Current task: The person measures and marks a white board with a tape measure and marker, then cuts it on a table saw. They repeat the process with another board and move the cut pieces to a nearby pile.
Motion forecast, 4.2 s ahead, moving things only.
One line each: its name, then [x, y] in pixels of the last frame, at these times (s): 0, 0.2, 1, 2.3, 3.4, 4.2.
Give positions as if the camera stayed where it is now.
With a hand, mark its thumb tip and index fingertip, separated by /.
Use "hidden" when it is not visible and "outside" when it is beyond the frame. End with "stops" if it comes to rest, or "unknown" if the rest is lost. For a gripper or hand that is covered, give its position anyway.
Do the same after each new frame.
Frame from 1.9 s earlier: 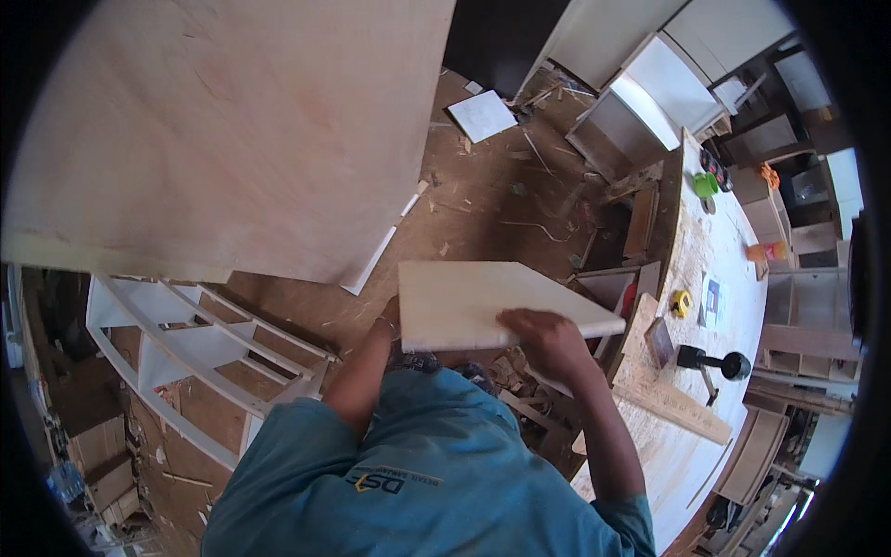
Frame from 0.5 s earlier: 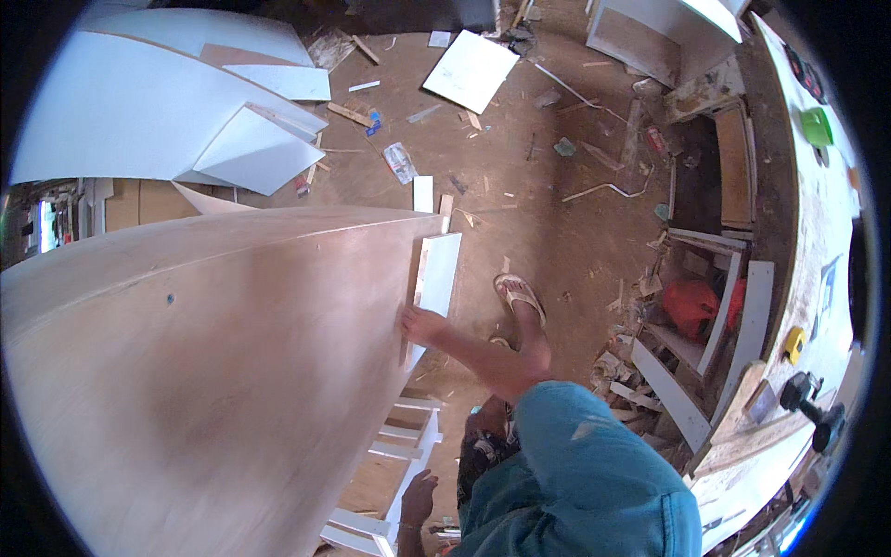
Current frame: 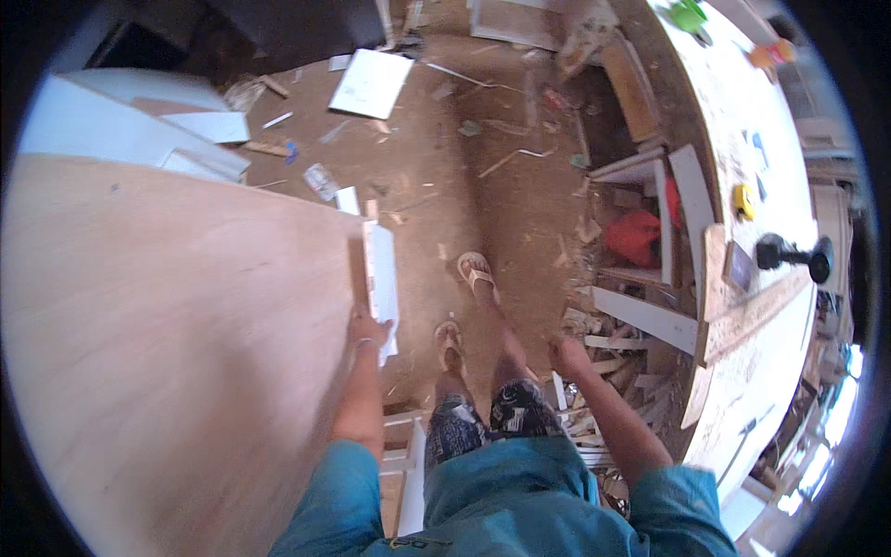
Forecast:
long white laminated board: hidden hidden hidden [713, 513] [713, 513] [678, 513]
left hand: [387, 322]/[362, 310] [379, 309]/[364, 303] [357, 348]/[352, 331] [575, 477]/[563, 460] [642, 548]/[654, 540] [645, 548]/[654, 543]
right hand: [551, 353]/[552, 350] [580, 439]/[581, 438] [537, 495]/[538, 493] [467, 523]/[466, 520] outside outside/[642, 556]

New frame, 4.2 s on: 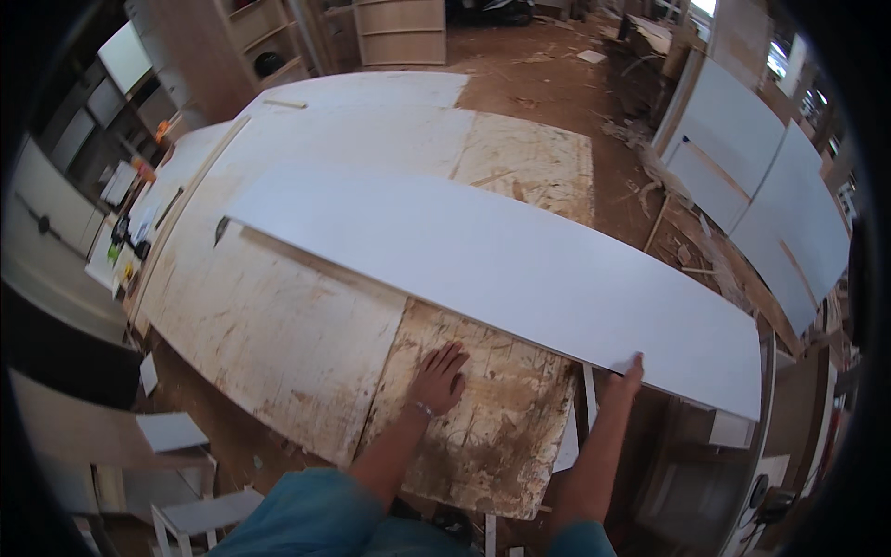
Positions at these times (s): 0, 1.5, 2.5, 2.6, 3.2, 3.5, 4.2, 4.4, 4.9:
long white laminated board: [501, 272] [324, 388] [279, 378] [280, 378] [245, 351] [246, 352] [255, 336] [250, 338] [248, 330]
left hand: [462, 379]/[464, 355] [208, 414]/[217, 416] [190, 384]/[209, 391] [192, 384]/[211, 391] [186, 368]/[205, 386] [187, 366]/[207, 384] [185, 352]/[202, 370] [190, 354]/[204, 371] [193, 361]/[213, 381]
right hand: [641, 352]/[630, 349] [484, 509]/[476, 496] [466, 520]/[473, 509] [466, 520]/[473, 510] [435, 508]/[451, 507] [432, 509]/[450, 510] [420, 493]/[438, 493] [429, 489]/[455, 489] [238, 422]/[241, 401]

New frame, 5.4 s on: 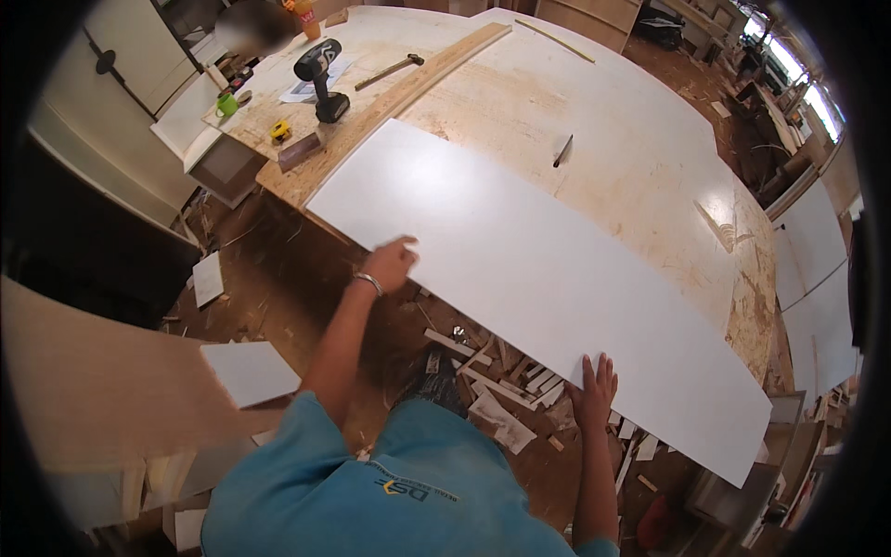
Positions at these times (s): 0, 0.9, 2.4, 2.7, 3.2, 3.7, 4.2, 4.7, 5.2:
long white laminated board: [543, 276] [492, 271] [558, 263] [551, 246] [573, 249] [586, 245] [566, 220] [585, 235] [600, 219]
left hand: [412, 253]/[414, 242] [348, 376]/[357, 390] [402, 186]/[392, 162] [418, 176]/[406, 152] unknown
right hand: [570, 386]/[590, 356] [586, 413]/[606, 372] [571, 372]/[588, 333] [574, 366]/[593, 328] [581, 344]/[599, 309] [589, 330]/[606, 295] [584, 323]/[611, 293] [572, 307]/[593, 272] [582, 284]/[602, 252]

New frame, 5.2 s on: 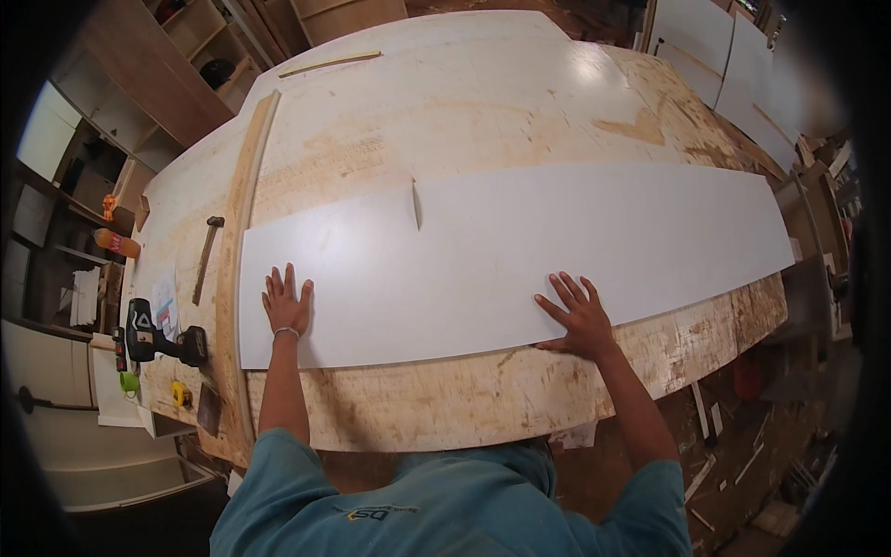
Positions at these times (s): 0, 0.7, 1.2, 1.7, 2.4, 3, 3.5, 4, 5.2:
long white laminated board: [512, 258] [488, 226] [495, 213] [498, 199] [500, 188] [476, 178] [493, 170] [492, 165] [563, 136]
right hand: [541, 346]/[540, 297] [538, 311]/[536, 261] [534, 294]/[530, 245] [531, 282]/[526, 233] [530, 268]/[526, 220] [524, 253]/[518, 205] [523, 246]/[517, 200] [521, 239]/[517, 193] [563, 214]/[559, 179]

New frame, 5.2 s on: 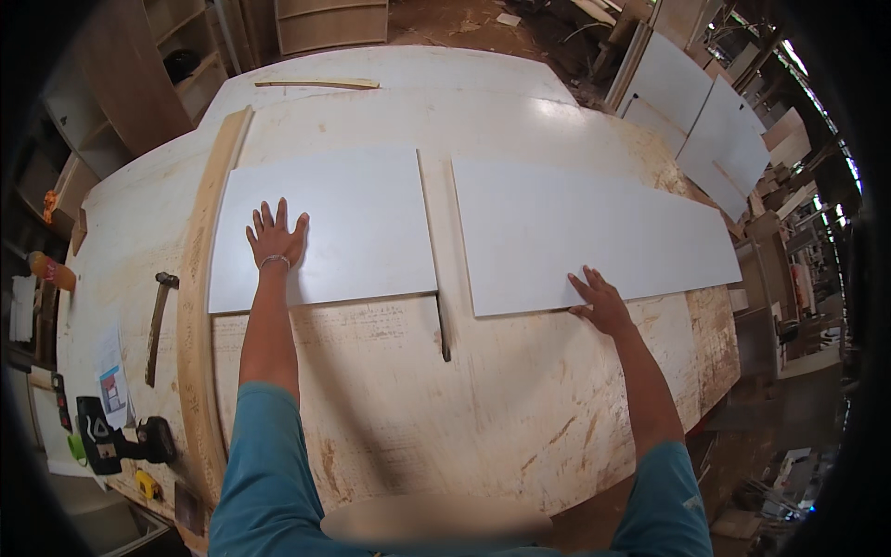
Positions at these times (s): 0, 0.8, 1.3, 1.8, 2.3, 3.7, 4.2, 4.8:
long white laminated board: [592, 237] [617, 227] stops
small white laminated panel: [326, 230] [309, 204] [309, 200] [135, 261] outside outside outside outside
left hand: [305, 218]/[279, 200] [294, 311]/[272, 286] unknown
right hand: [573, 310]/[572, 274] [435, 183]/[450, 177] [409, 146]/[441, 144] [269, 110]/[293, 76] [698, 404]/[694, 318] outside outside outside

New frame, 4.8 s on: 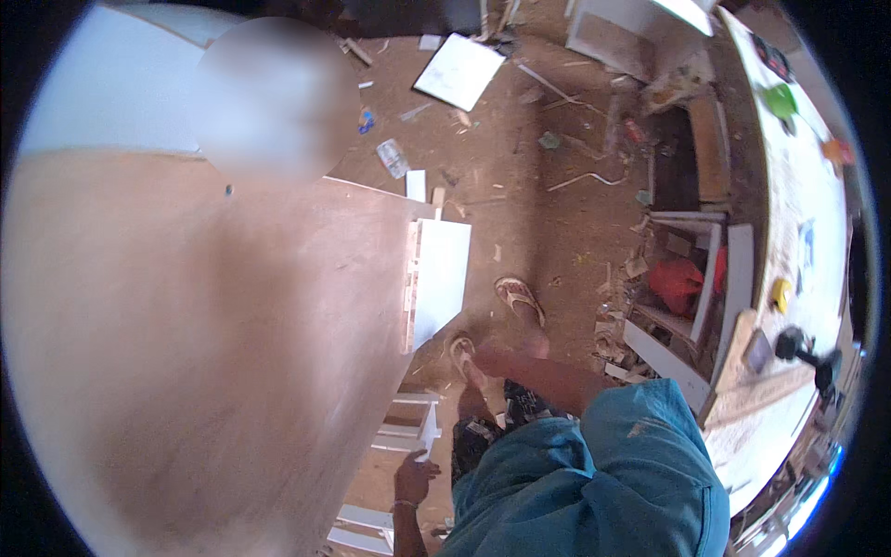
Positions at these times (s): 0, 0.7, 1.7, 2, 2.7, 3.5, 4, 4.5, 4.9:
long white laminated board: [673, 536] [673, 536] [673, 536] [673, 536] [673, 536] outside outside outside outside
left hand: [429, 461]/[427, 454] outside outside/[579, 550] [600, 549]/[593, 538] [575, 550]/[567, 543] outside outside outside outside
right hand: [470, 363]/[472, 359] [544, 462]/[545, 457] [487, 544]/[487, 538] outside outside outside outside outside outside

